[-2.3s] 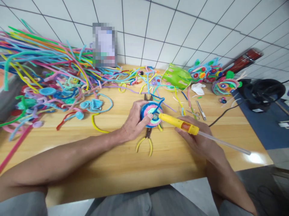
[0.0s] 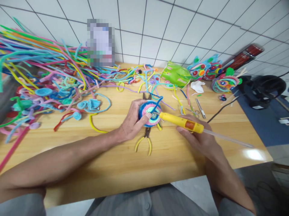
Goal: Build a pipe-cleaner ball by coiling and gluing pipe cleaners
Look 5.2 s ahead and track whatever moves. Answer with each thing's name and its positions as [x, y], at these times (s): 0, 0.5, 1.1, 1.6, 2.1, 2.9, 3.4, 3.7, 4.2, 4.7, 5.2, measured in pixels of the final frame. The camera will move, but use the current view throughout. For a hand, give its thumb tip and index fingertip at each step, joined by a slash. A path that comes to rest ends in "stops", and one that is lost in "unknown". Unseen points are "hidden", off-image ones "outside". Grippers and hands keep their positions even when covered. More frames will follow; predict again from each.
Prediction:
yellow hot glue gun: [184, 123] [226, 101] [223, 108] stops
dark blue pipe cleaner: [159, 101] [159, 101] [159, 101] [159, 107] [158, 112] [157, 116] stops
right hand: [178, 127]/[175, 120] [220, 105]/[219, 106] [215, 114]/[218, 115] [159, 108]/[155, 106] [164, 114]/[156, 112] [164, 117]/[153, 113] [164, 119]/[152, 115] [164, 119]/[155, 116] stops

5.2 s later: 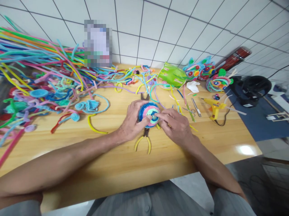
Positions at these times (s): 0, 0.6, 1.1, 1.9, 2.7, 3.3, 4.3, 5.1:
dark blue pipe cleaner: [156, 116] [156, 115] [157, 115] [158, 114] [163, 109] [166, 108] [164, 106] [164, 106]
left hand: [150, 116]/[150, 104] [152, 117]/[152, 105] [153, 118]/[156, 107] [154, 118]/[158, 113] [150, 116]/[154, 112] stops
right hand: [162, 118]/[154, 116] [163, 117]/[154, 116] [163, 117]/[153, 115] [162, 116]/[155, 116] [165, 114]/[163, 109] [166, 102]/[163, 104] [178, 105]/[171, 102] [162, 110]/[158, 97]

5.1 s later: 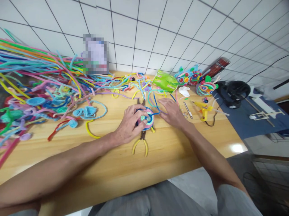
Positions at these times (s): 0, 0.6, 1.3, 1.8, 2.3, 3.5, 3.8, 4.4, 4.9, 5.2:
dark blue pipe cleaner: [158, 111] [158, 111] [155, 113] [151, 118] [151, 117] [159, 117] [158, 120] stops
right hand: [156, 113]/[153, 102] [168, 89]/[168, 90] [154, 117]/[151, 114] [155, 117]/[152, 120] [155, 118]/[150, 119] [158, 119]/[154, 118] [157, 120]/[152, 118] [155, 119]/[152, 118] [154, 121]/[150, 119] [154, 121]/[151, 120]

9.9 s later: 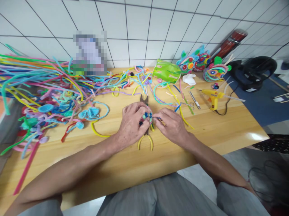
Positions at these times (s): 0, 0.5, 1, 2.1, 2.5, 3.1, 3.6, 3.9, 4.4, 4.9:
multicolored coiled pipe-cleaner ball: [144, 118] [145, 118] [144, 119] [145, 120] [145, 120] [145, 122] [146, 122] [145, 122] stops
left hand: [147, 118]/[150, 114] [146, 118]/[150, 115] [147, 121]/[152, 116] [148, 120]/[153, 116] [148, 122]/[152, 118] [150, 122]/[153, 119] [150, 122]/[152, 117] [150, 125]/[152, 116] [150, 127]/[151, 118] [145, 133]/[151, 119]
right hand: [156, 117]/[152, 119] [156, 118]/[152, 120] [155, 120]/[151, 121] [158, 119]/[153, 121] [156, 121]/[153, 123] [156, 122]/[153, 123] [158, 121]/[157, 123] stops

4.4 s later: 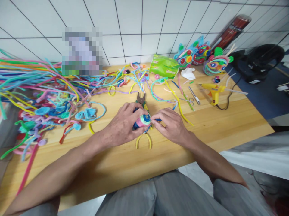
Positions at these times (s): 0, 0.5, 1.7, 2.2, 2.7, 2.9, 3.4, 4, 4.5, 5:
multicolored coiled pipe-cleaner ball: [141, 121] [141, 123] [143, 127] [143, 123] [145, 124] [145, 126] [144, 125] [141, 130] stops
dark blue pipe cleaner: [157, 120] [156, 120] [155, 119] [155, 115] [156, 119] [156, 121] [155, 123] [151, 125] [153, 121] [154, 125]
left hand: [147, 126]/[147, 116] [142, 132]/[147, 117] [137, 136]/[146, 121] [141, 131]/[144, 118] [142, 134]/[147, 121] [146, 137]/[146, 122] [144, 139]/[146, 123] [142, 146]/[143, 131] [143, 146]/[143, 128] [143, 147]/[142, 131]
right hand: [152, 119]/[152, 122] [152, 119]/[152, 122] [152, 120]/[152, 122] [151, 116]/[151, 118] [153, 118]/[153, 122] [154, 120]/[154, 124] [153, 122]/[154, 127] [151, 124]/[151, 127] [152, 123]/[151, 123] [151, 124]/[151, 129]

